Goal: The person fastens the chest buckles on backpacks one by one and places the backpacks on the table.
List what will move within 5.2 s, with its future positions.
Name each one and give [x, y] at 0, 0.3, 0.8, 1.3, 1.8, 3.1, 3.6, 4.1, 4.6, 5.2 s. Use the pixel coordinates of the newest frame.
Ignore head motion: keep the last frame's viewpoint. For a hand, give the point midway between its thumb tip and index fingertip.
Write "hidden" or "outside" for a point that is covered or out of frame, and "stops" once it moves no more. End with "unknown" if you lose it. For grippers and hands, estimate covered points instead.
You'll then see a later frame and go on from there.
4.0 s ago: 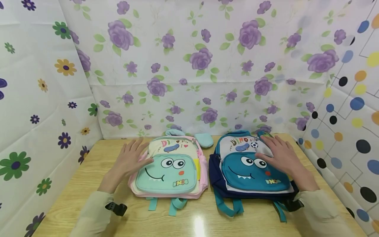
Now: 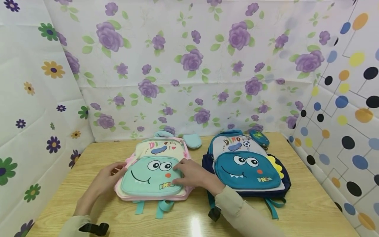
pink and mint dinosaur backpack: [155, 169] [152, 169] [149, 167] [146, 164] [145, 161] [142, 155] [144, 154] [147, 153] [151, 153] [156, 152]
left hand: [127, 164] [124, 163] [120, 159] [117, 152] [119, 145] [135, 127] [145, 125] [155, 124] [163, 123] [166, 122]
right hand: [171, 174] [168, 175] [165, 175] [162, 174] [160, 174] [154, 172] [152, 171] [149, 170] [161, 159] [171, 143]

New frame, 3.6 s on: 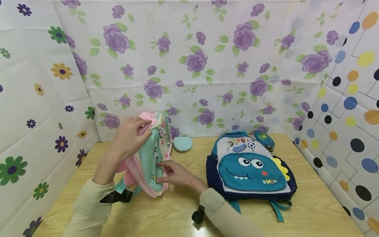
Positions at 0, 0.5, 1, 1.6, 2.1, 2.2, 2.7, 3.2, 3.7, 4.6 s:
pink and mint dinosaur backpack: [149, 154] [152, 153] [156, 153] [161, 152] [164, 152] [165, 152] [167, 152] [169, 153] [171, 153] [177, 153]
left hand: [150, 125] [160, 125] [168, 124] [171, 122] [174, 123] [175, 124] [179, 126] [177, 130] [177, 135] [158, 138]
right hand: [156, 171] [154, 170] [165, 159] [175, 144] [181, 139] [181, 138] [183, 137] [183, 138] [183, 140] [194, 137]

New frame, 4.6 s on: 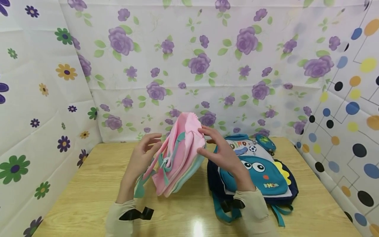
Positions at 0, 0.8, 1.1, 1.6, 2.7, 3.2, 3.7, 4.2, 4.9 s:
pink and mint dinosaur backpack: [179, 155] [184, 157] [184, 159] [184, 162] [174, 167] stops
left hand: [160, 139] [164, 152] [164, 156] [165, 158] [158, 161] [159, 162] [157, 162] [156, 160] [153, 158]
right hand: [196, 139] [205, 136] [204, 141] [207, 147] [199, 165] [200, 168] [200, 169] [197, 160] [177, 161]

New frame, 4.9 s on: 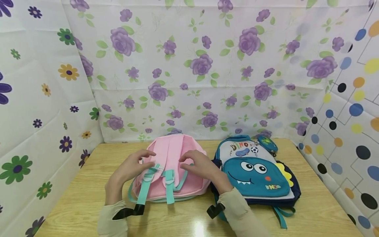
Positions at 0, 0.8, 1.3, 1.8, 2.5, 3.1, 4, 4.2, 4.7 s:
left hand: [155, 158] [155, 159] [158, 165] [158, 168] stops
right hand: [178, 162] [163, 168] [164, 172] [164, 174] [168, 175] [167, 176] [173, 173] [173, 171] [173, 169]

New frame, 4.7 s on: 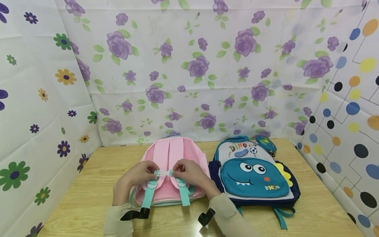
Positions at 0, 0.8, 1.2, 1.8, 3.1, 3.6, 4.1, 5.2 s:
left hand: [157, 173] [158, 172] [159, 171] [162, 173] [175, 168] [183, 170] [189, 172] [209, 170]
right hand: [172, 171] [171, 170] [171, 169] [171, 170] [194, 163] [209, 161] [224, 160] [257, 159]

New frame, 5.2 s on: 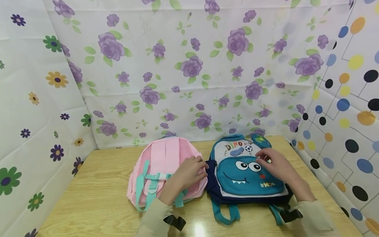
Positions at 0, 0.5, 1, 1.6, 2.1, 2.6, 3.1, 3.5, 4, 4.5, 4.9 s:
teal and navy dinosaur backpack: [248, 170] [248, 170] [249, 170] [260, 170] [264, 168] [271, 167] [276, 164] [278, 163] [279, 159] [277, 156] [274, 154]
left hand: [205, 170] [217, 172] [224, 177] [235, 178] [238, 176] [243, 176] [247, 176] [248, 176] [250, 176] [252, 175] [253, 174]
right hand: [252, 157] [268, 157] [268, 159] [275, 159] [280, 157] [288, 153] [291, 148] [294, 141] [293, 137] [285, 131] [274, 130]

